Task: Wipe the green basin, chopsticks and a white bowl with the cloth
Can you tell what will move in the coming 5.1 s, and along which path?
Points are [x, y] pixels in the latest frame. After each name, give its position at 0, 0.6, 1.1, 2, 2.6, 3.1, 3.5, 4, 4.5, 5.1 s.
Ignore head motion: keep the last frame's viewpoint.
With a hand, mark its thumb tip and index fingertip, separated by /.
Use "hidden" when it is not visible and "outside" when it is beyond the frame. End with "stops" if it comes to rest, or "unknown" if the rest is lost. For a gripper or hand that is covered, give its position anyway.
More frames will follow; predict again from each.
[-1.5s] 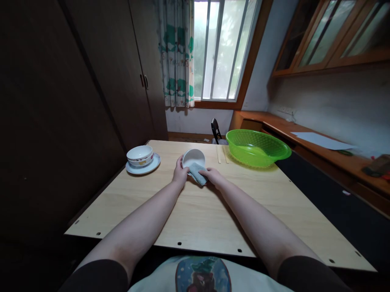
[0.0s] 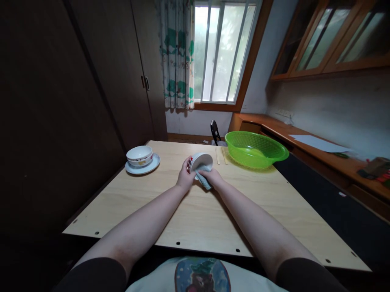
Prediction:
gray-blue cloth: [204, 178] [207, 174] [205, 177] [206, 178] [204, 177] [207, 172] [207, 171] [207, 170] [204, 172] [204, 172]
right hand: [199, 171]/[200, 170] [203, 169]/[206, 167] [200, 172]/[203, 171] [202, 172]/[205, 173] [200, 170]/[201, 170] [204, 168]/[207, 167] [203, 168]/[209, 166] [204, 167]/[211, 164] [202, 169]/[209, 166] [202, 169]/[209, 167]

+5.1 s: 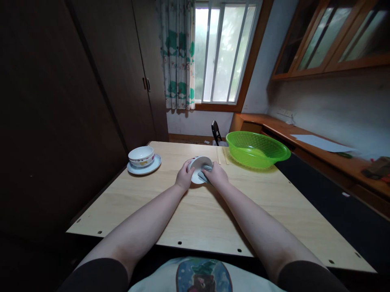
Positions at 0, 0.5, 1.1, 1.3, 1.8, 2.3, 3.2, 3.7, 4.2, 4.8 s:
white ceramic bowl: [200, 170] [202, 172] [201, 164] [197, 162] [193, 160] [195, 161] stops
gray-blue cloth: [205, 172] [207, 174] [205, 178] [203, 172] [197, 170] [197, 171] [198, 170] [196, 174] stops
left hand: [194, 168]/[193, 159] [196, 169]/[196, 161] [199, 171]/[193, 158] [194, 167]/[189, 158] [191, 165]/[185, 157] [193, 166]/[186, 157] [190, 165]/[186, 157] stops
right hand: [203, 170]/[210, 167] [205, 168]/[208, 170] [204, 165]/[203, 169] [206, 163]/[209, 162] [195, 178]/[193, 168] [199, 178]/[190, 171] [200, 176]/[195, 170] [197, 179]/[190, 173] [200, 177]/[193, 172] [198, 178]/[191, 173]

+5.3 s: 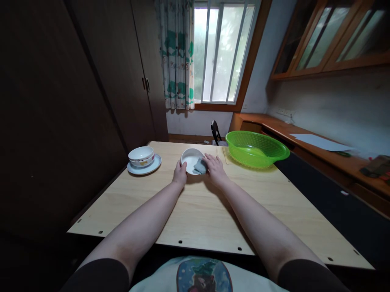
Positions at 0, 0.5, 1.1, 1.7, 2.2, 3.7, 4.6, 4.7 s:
white ceramic bowl: [193, 161] [192, 161] [200, 164] [201, 165] [200, 167] [201, 170] [203, 166] [203, 166]
gray-blue cloth: [200, 166] [201, 166] [205, 172] [206, 167] [206, 169] stops
left hand: [185, 161]/[186, 159] [185, 161]/[185, 159] [197, 168]/[191, 157] [198, 170]/[191, 157] [195, 167]/[192, 157] [195, 170]/[193, 159] [200, 172]/[191, 154] [199, 173]/[193, 155]
right hand: [207, 170]/[201, 160] [207, 164]/[208, 165] [201, 167]/[201, 168] [206, 165]/[207, 163] [203, 165]/[203, 167] stops

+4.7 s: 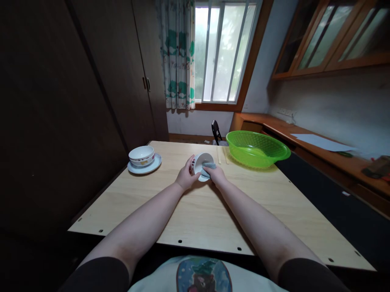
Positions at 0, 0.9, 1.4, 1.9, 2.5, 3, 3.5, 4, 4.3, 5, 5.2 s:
white ceramic bowl: [204, 166] [203, 170] [201, 169] [203, 171] [203, 170] [203, 173] [204, 173] [203, 174] [202, 170] [203, 174] [202, 174]

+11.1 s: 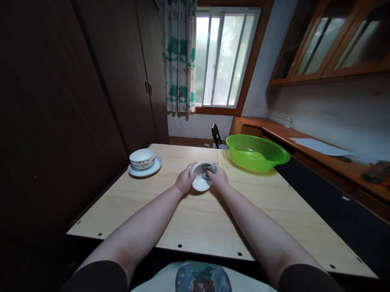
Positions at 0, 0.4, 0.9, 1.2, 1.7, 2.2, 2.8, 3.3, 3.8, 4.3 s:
white ceramic bowl: [202, 176] [201, 176] [201, 176] [201, 176] [201, 176] [199, 173] [202, 178] [204, 171] [203, 168] [202, 174]

